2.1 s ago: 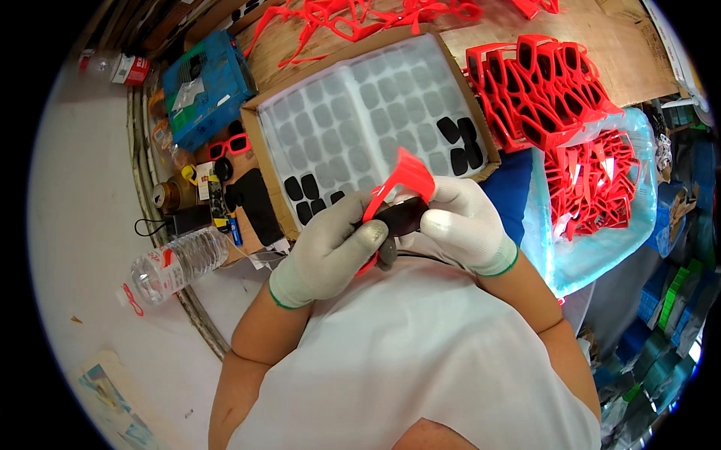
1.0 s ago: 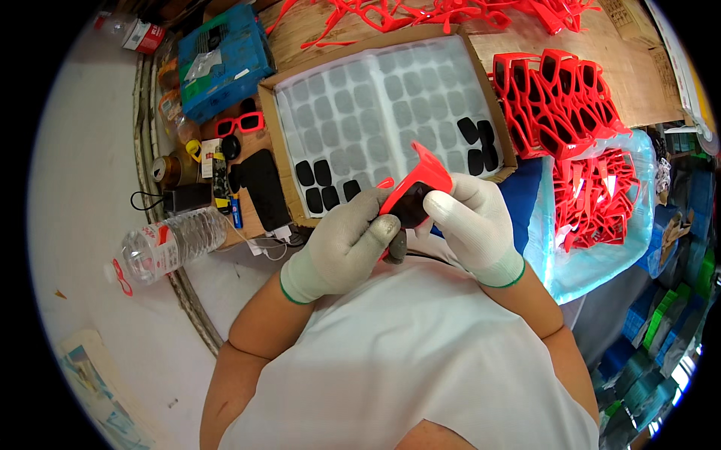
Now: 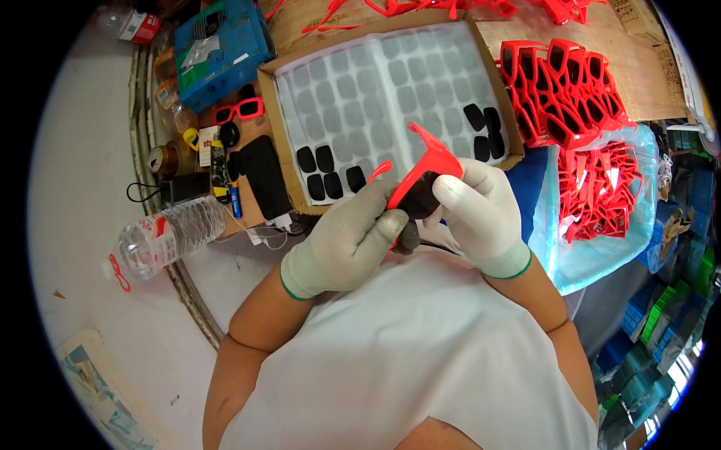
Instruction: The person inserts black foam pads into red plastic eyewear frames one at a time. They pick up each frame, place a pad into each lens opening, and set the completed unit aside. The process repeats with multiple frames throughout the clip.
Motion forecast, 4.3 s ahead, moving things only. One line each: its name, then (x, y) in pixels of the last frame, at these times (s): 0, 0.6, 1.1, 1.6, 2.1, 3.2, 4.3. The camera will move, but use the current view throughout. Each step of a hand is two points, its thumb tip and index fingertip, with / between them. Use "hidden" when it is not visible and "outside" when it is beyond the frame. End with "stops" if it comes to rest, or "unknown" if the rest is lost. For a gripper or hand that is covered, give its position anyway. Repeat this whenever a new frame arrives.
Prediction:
red plastic eyewear frame: (403, 193) (401, 194) (399, 194) (400, 190) (403, 189) (329, 147) (412, 188)
black lens pad: (419, 197) (414, 199) (417, 193) (417, 193) (416, 193) (292, 118) (388, 145)
left hand: (400, 211)/(413, 195) (399, 212)/(403, 205) (396, 212)/(406, 198) (393, 206)/(400, 208) (404, 206)/(394, 197) (311, 123)/(311, 112) (378, 155)/(389, 168)
right hand: (438, 185)/(418, 191) (431, 199)/(414, 198) (443, 185)/(418, 184) (441, 187)/(416, 184) (425, 194)/(422, 195) (445, 268)/(418, 233) (444, 173)/(432, 115)

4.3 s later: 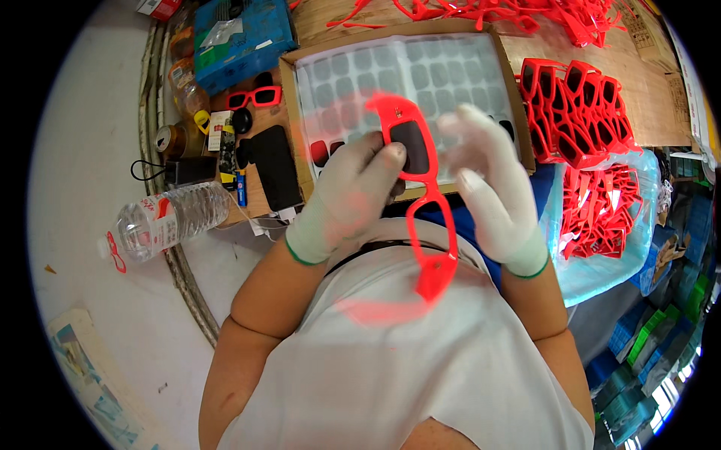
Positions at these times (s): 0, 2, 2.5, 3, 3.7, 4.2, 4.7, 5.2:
red plastic eyewear frame: (429, 191) (501, 151) (484, 162) (438, 174) (427, 177) (426, 179) (420, 177) (427, 160)
black lens pad: (410, 147) (485, 177) (482, 197) (444, 212) hidden hidden hidden hidden
black lens pad: (374, 176) (374, 176) (366, 177) (413, 177) (423, 192) (421, 197) (416, 195) (418, 172)
left hand: (400, 156)/(408, 170) outside (369, 186)/(356, 165) (402, 178)/(404, 163) (419, 187)/(424, 176) (416, 196)/(424, 186) (405, 196)/(416, 185) (413, 164)/(415, 162)
right hand: (466, 179)/(458, 122) (493, 167)/(496, 123) (484, 201)/(474, 130) (452, 203)/(433, 159) (438, 219)/(421, 208) (441, 218)/(419, 208) (438, 213)/(418, 211) (438, 191)/(425, 185)

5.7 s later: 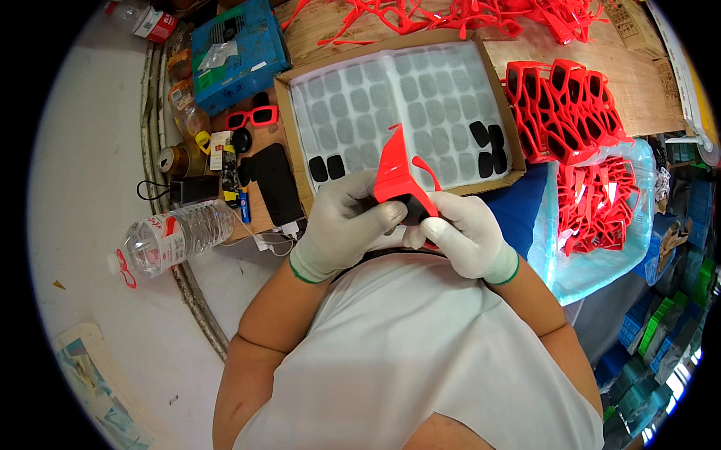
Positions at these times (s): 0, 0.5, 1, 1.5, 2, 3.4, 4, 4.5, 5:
red plastic eyewear frame: (410, 193) (410, 193) (414, 187) (409, 204) (406, 201) (412, 180) (402, 190) (508, 133) (601, 111)
black lens pad: (408, 209) (407, 209) (410, 200) (418, 220) (407, 218) (404, 190) (398, 201) (552, 123) (604, 97)
left hand: (397, 210)/(407, 195) (394, 213)/(405, 203) (401, 196)/(408, 194) (404, 232)/(420, 220) (392, 230)/(402, 216) (398, 197)/(389, 190) (386, 197)/(393, 184) (453, 182)/(457, 149) (482, 166)/(484, 149)
right hand: (430, 224)/(407, 214) (427, 224)/(410, 217) (429, 214)/(415, 213) (426, 230)/(420, 235) (418, 230)/(418, 237) (416, 207)/(421, 217) (423, 217)/(430, 224) (553, 142)/(553, 124) (599, 112)/(603, 98)

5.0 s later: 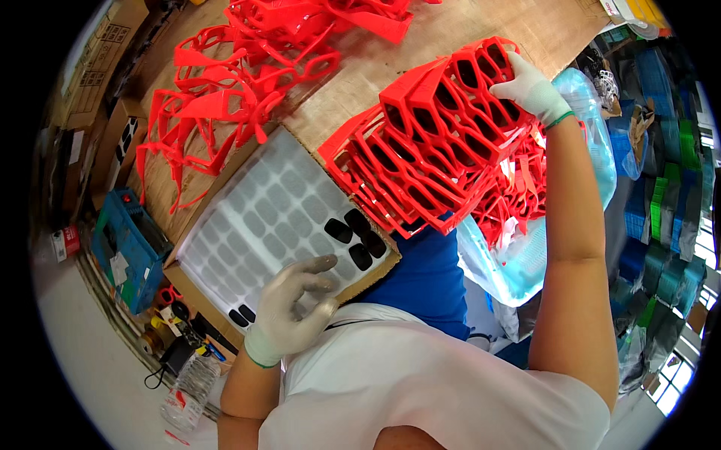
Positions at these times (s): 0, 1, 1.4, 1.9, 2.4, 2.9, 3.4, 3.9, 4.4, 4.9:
red plastic eyewear frame: (498, 77) (487, 74) (473, 74) stops
black lens pad: (496, 56) (480, 74) (460, 75) stops
red plastic eyewear frame: hidden (189, 166) (200, 167) (221, 328) (252, 371) (283, 364) (323, 373) (307, 369) (277, 381) (272, 389)
black lens pad: (338, 231) (338, 231) (338, 231) (324, 270) (309, 318) (293, 372) (331, 359) (320, 364) (289, 377) (283, 389)
left hand: (334, 306)/(330, 285) (282, 229)/(251, 197) (185, 146)/(189, 152) (223, 330)/(221, 306) (261, 363)/(256, 341) (290, 363)/(292, 342) (322, 366)/(329, 342) (318, 367)/(316, 352) (291, 381)/(299, 363) (289, 384)/(300, 369)
right hand: (494, 86)/(494, 58) (494, 59)/(494, 61) (416, 219)/(402, 196) (340, 235)/(337, 218) (345, 270)/(342, 261) (305, 355)/(295, 349) (339, 351)/(323, 344) (330, 355)/(333, 351) (301, 364)/(294, 358) (298, 384)/(283, 374)

